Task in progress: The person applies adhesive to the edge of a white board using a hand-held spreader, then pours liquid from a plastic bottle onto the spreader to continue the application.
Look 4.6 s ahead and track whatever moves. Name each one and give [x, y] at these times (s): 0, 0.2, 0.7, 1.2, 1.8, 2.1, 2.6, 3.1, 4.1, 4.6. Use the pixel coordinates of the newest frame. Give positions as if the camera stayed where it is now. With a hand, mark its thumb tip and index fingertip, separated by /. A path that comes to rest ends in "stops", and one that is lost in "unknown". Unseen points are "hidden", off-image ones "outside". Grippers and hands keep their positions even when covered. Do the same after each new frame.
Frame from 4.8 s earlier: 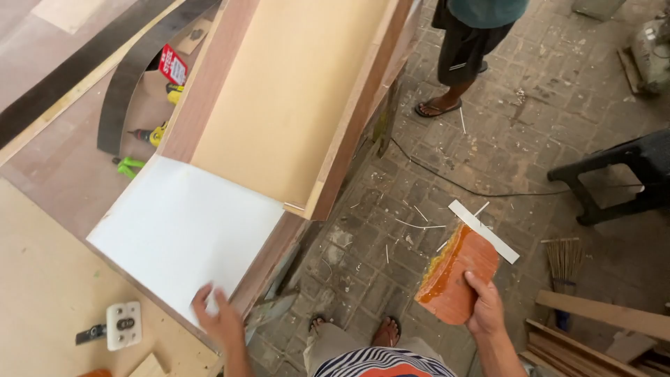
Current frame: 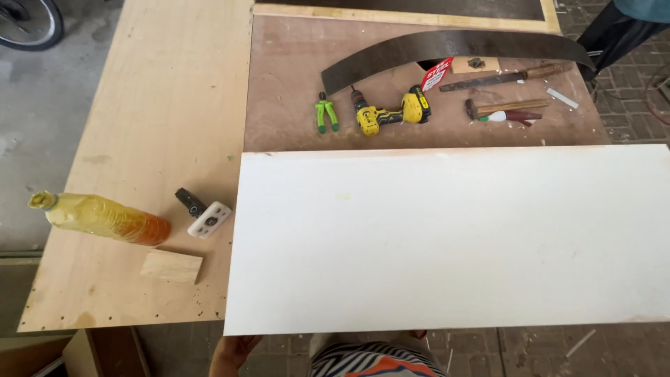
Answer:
orange glue spreader: hidden hidden outside outside outside outside outside [656, 354] [641, 325] [665, 327]
white-faced wooden cabinet box: [450, 239] [500, 213] stops

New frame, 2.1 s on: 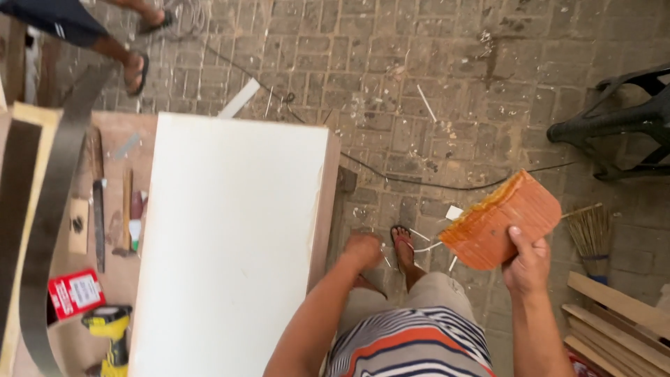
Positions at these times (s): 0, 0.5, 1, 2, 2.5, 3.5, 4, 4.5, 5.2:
orange glue spreader: [500, 221] [408, 199] [377, 183] [353, 175] [348, 173] [354, 173] [352, 169] [345, 162] [352, 189]
left hand: [381, 254]/[376, 247] [338, 332]/[334, 324] [323, 325]/[325, 320] [245, 239]/[228, 227] [250, 232]/[229, 219] [250, 232]/[230, 219] stops
right hand: [514, 230]/[517, 219] [415, 205]/[419, 191] [381, 182]/[387, 174] [356, 173]/[358, 175] [349, 171]/[350, 171] [357, 168]/[357, 173] [355, 165]/[357, 169] [347, 157]/[347, 159] [352, 188]/[352, 190]

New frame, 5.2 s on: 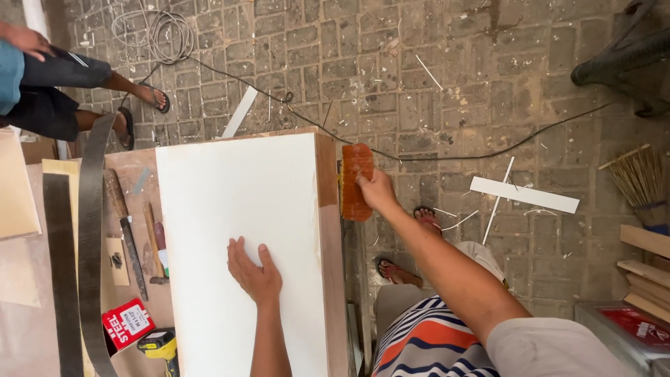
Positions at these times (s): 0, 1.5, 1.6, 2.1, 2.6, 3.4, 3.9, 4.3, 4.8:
orange glue spreader: [356, 182] [337, 192] [335, 190] [362, 206] [356, 201] [348, 212] [382, 198] [359, 230] [355, 231]
right hand: [356, 182]/[356, 183] [332, 189]/[333, 189] [335, 184]/[338, 182] [361, 207]/[361, 208] [358, 201]/[357, 203] [348, 215]/[347, 215] [379, 199]/[383, 199] [361, 231]/[361, 231] [355, 232]/[357, 234]

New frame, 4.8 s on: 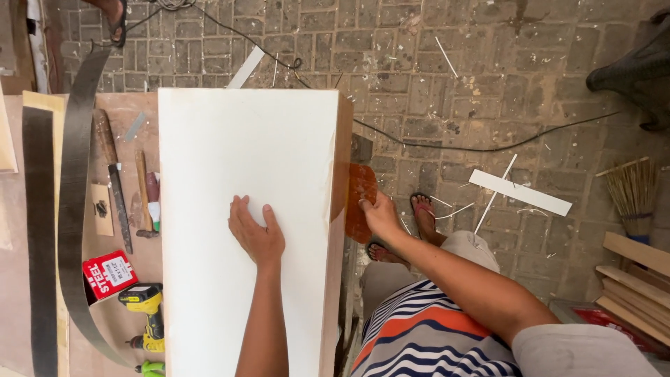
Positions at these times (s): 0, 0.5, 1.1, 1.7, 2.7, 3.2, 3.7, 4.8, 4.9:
orange glue spreader: [360, 202] [351, 230] [364, 242] [357, 229] [374, 257] [355, 262] [352, 265] [354, 293] [354, 295]
left hand: [263, 206]/[247, 198] [264, 205]/[247, 197] [262, 207]/[246, 199] [262, 206]/[247, 199] [262, 209]/[247, 202] [262, 208]/[247, 201] [262, 207]/[247, 201] [214, 332]/[198, 327] [210, 352]/[193, 348]
right hand: [360, 203]/[361, 206] [349, 227]/[353, 225] [363, 240]/[364, 235] [357, 233]/[357, 224] [374, 256]/[374, 252] [357, 264]/[357, 259] [354, 266]/[352, 256] [357, 293]/[355, 283] [356, 294]/[354, 281]

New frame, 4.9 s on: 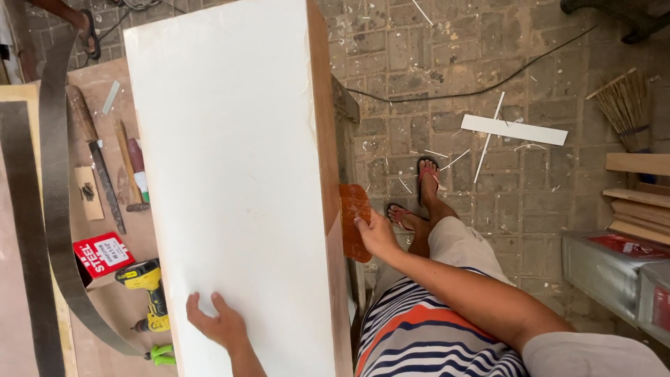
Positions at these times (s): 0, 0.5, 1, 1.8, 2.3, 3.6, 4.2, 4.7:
orange glue spreader: [356, 221] [352, 224] [378, 217] [359, 254] [348, 294] [362, 279] [351, 327] [365, 297]
left hand: [212, 295]/[194, 294] [222, 300]/[204, 297] stops
right hand: [357, 218]/[354, 209] [355, 223]/[352, 224] [379, 224]/[379, 218] [361, 254]/[358, 250] [348, 295]/[344, 287] [364, 279]/[362, 278] [355, 326]/[350, 319] [367, 296]/[364, 295]

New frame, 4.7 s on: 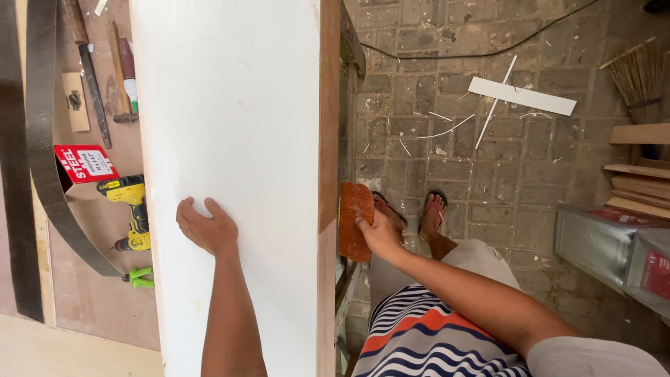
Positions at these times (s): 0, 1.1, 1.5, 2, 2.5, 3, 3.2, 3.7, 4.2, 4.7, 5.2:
orange glue spreader: [356, 221] [333, 244] [473, 165] [437, 256] [463, 333] [436, 358] outside outside outside outside outside
left hand: [206, 201]/[192, 201] [202, 207]/[189, 204] [346, 300]/[357, 298] outside outside outside outside outside outside outside outside
right hand: [359, 220]/[356, 220] [341, 251]/[337, 237] [479, 172]/[484, 164] [441, 260]/[449, 252] [470, 342]/[471, 310] [444, 357]/[440, 341] outside/[427, 359] outside outside outside outside

